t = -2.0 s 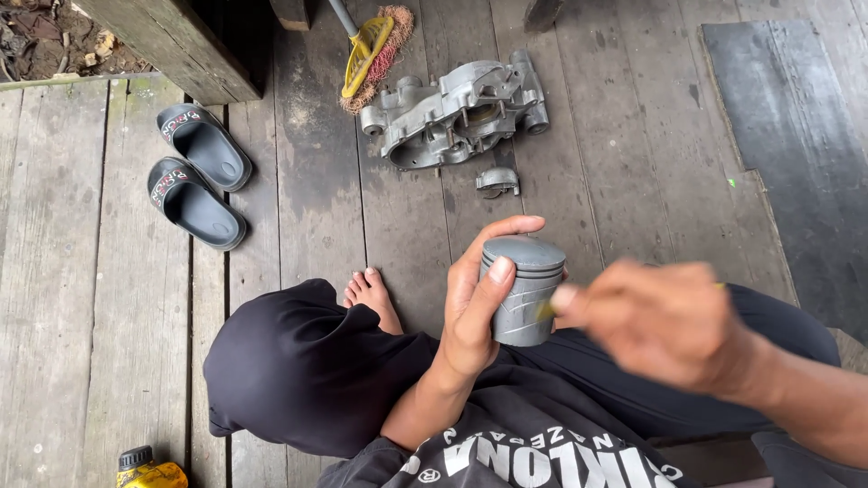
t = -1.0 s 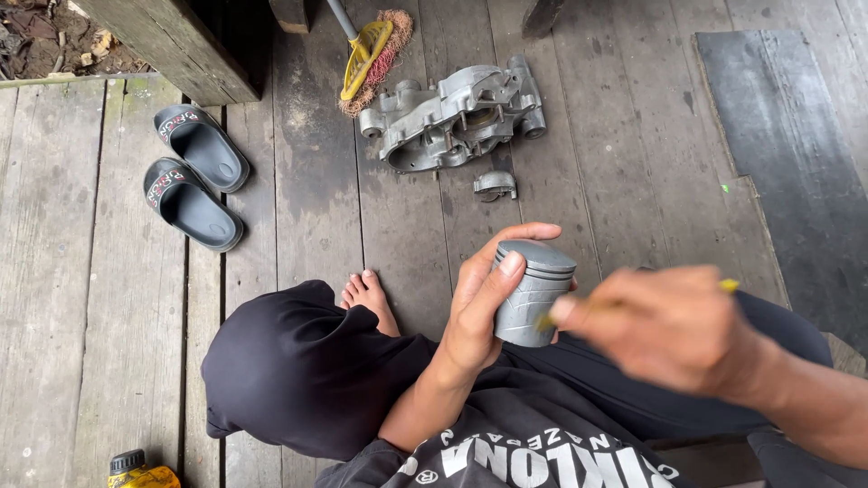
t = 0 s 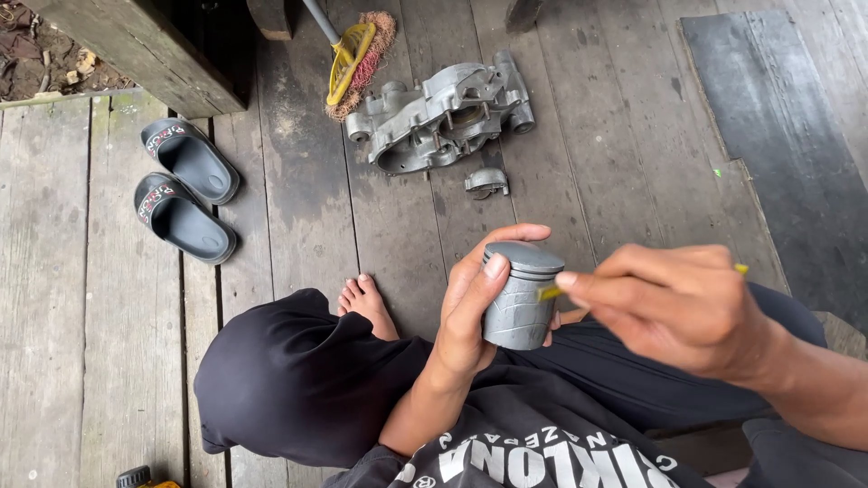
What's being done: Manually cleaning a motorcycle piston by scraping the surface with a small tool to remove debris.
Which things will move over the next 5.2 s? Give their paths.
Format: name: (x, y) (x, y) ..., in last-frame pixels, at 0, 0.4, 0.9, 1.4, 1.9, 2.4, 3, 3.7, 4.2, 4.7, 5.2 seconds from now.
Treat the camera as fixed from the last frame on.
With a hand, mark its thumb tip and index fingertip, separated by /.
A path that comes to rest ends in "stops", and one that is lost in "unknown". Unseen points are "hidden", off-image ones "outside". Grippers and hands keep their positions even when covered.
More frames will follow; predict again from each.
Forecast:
yellow utility knife: (637, 281) (603, 334) (608, 312) (630, 286) (634, 273) (635, 281) (616, 306) (626, 288) (619, 285) stops
left hand: (502, 264)/(544, 230) (500, 263)/(538, 229) (492, 266)/(533, 230) (483, 271)/(522, 236) (494, 274)/(528, 234) (487, 275)/(522, 235) (485, 272)/(523, 234) (482, 273)/(522, 230) (478, 270)/(516, 229) (482, 269)/(520, 231) (493, 271)/(528, 233)
right hand: (595, 295)/(573, 284) (577, 358)/(548, 343) (580, 342)/(552, 328) (587, 307)/(568, 288) (585, 291)/(572, 279) (583, 303)/(567, 282) (565, 327)/(553, 313) (573, 305)/(560, 295) (563, 302)/(552, 292) stops

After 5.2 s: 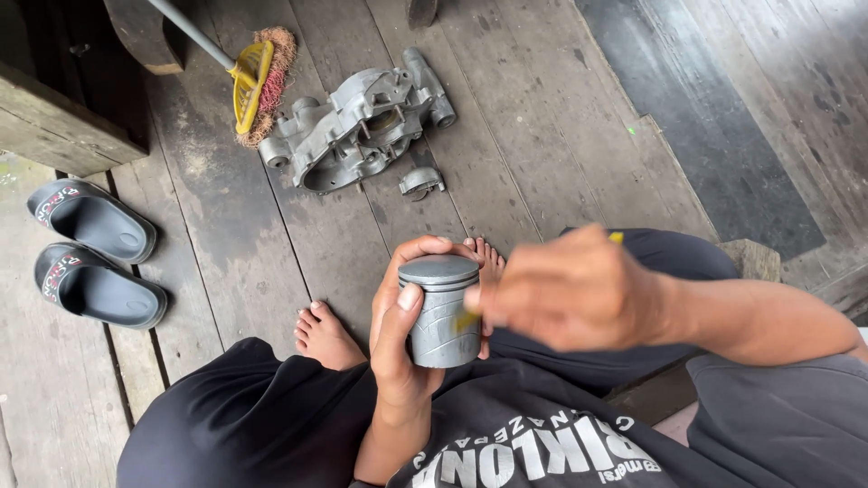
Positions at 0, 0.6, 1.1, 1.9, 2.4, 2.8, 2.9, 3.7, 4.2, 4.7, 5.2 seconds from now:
gray metal piston: (442, 310) (438, 311) (441, 311) (439, 313) (438, 315) (449, 317) (447, 314) (436, 315) (439, 297) (404, 321) (413, 328)
yellow utility knife: (534, 282) (527, 315) (528, 313) (530, 307) (534, 303) (544, 288) (545, 289) (541, 278) (491, 383) (552, 400) (510, 281)
left hand: (414, 291)/(446, 243) (410, 295)/(443, 246) (413, 297)/(445, 248) (414, 297)/(445, 247) (416, 303)/(440, 248) (430, 307)/(453, 250) (427, 304)/(448, 248) (412, 304)/(436, 248) (414, 281)/(436, 234) (370, 309)/(397, 254) (385, 316)/(408, 261)
right hand: (490, 309)/(472, 301) (492, 345)/(471, 338) (491, 343)/(472, 338) (494, 335)/(473, 330) (500, 333)/(477, 325) (508, 312)/(511, 302) (505, 314)/(508, 307) (499, 307)/(493, 295) (397, 427)/(444, 443) (466, 479)/(489, 442) (464, 312)/(458, 300)

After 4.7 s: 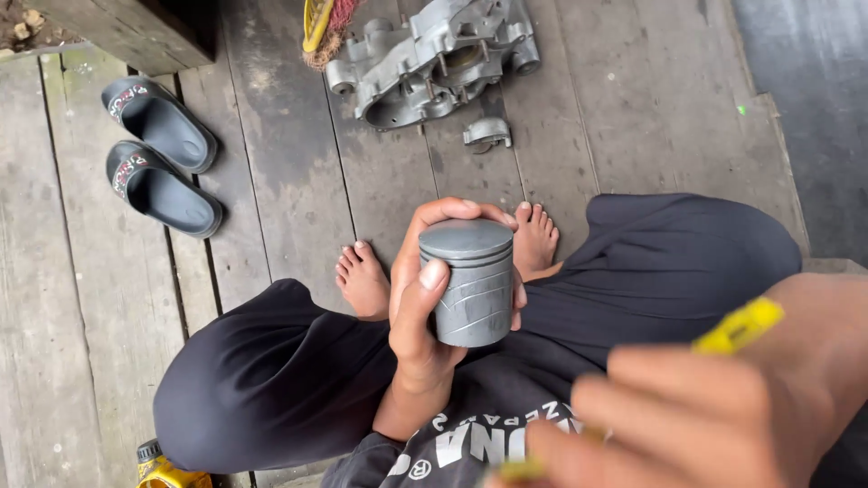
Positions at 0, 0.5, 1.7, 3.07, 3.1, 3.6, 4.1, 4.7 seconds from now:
gray metal piston: (469, 283) (478, 292) (487, 292) (488, 291) (486, 292) (489, 298) (485, 293) (482, 287)
yellow utility knife: (631, 401) (603, 261) (600, 274) (602, 274) (598, 283) (612, 267) (584, 304) (587, 295)
left hand: (438, 266)/(470, 209) (452, 276)/(481, 219) (468, 281)/(493, 221) (469, 278)/(496, 221) (467, 278)/(495, 221) (469, 284)/(497, 226) (467, 280)/(497, 224) (461, 276)/(493, 217)
right hand: (518, 459)/(552, 430) (539, 286)/(538, 272) (557, 302)/(555, 283) (559, 298)/(556, 277) (555, 306)/(551, 286) (563, 290)/(558, 265) (544, 319)/(539, 305) (543, 317)/(540, 302)

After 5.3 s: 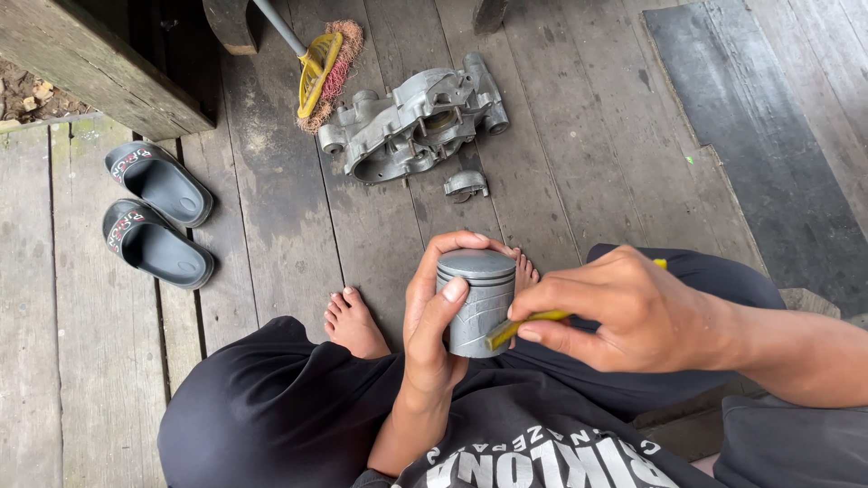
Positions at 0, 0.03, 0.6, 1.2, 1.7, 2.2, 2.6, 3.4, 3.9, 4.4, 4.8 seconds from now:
yellow utility knife: (564, 312) (567, 304) (563, 315) (558, 331) (568, 299) (573, 292) (568, 323) (568, 332) (564, 332) (574, 301) (567, 319)
right hand: (530, 334)/(526, 314) (535, 322)/(529, 302) (530, 339)/(525, 317) (533, 352)/(521, 337) (532, 320)/(523, 303) (532, 312)/(530, 293) (529, 341)/(524, 327) (527, 349)/(522, 341) (530, 353)/(518, 341) (533, 322)/(530, 304) (535, 339)/(529, 317)

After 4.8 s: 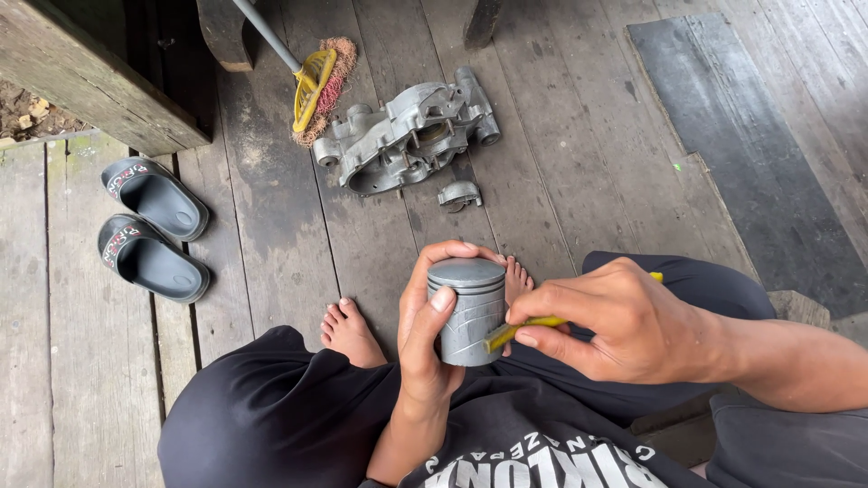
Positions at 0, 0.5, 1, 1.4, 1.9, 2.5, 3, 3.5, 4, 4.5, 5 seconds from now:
yellow utility knife: (560, 319) (561, 322) (555, 334) (574, 284) (576, 281) (568, 302) (573, 291) (579, 278) (576, 287) (559, 328) (566, 308)
right hand: (530, 339)/(523, 317) (525, 344)/(521, 326) (527, 353)/(519, 340) (535, 301)/(529, 279) (539, 294)/(535, 278) (529, 323)/(527, 308) (536, 309)/(527, 289) (539, 293)/(535, 274) (539, 301)/(534, 286) (527, 347)/(522, 330) (528, 329)/(522, 312)

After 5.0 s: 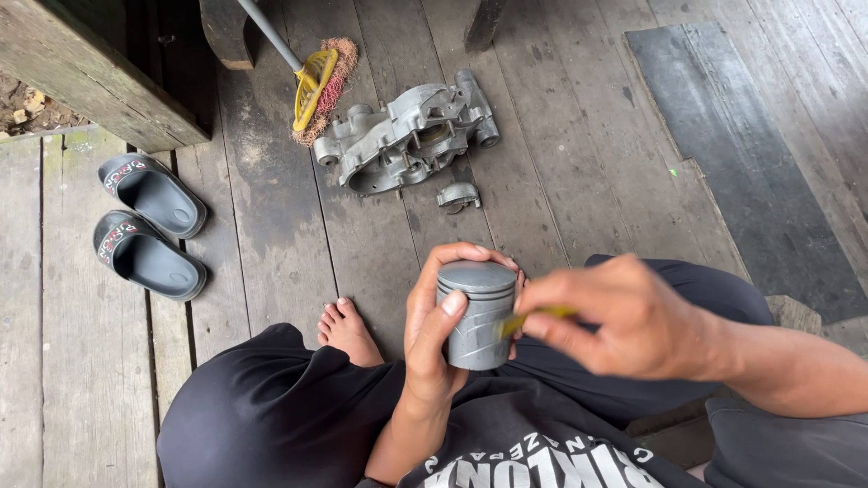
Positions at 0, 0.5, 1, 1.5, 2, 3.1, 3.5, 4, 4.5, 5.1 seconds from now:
yellow utility knife: (570, 310) (577, 295) (555, 339) (569, 311) (580, 294) (580, 295) (559, 338) (559, 335) (575, 299) (560, 336)
right hand: (532, 330)/(526, 313) (543, 311)/(533, 289) (527, 359)/(517, 343) (532, 329)/(527, 312) (542, 308)/(534, 290) (540, 309)/(534, 291) (525, 354)/(517, 340) (524, 355)/(517, 338) (533, 318)/(528, 303) (526, 353)/(517, 340)

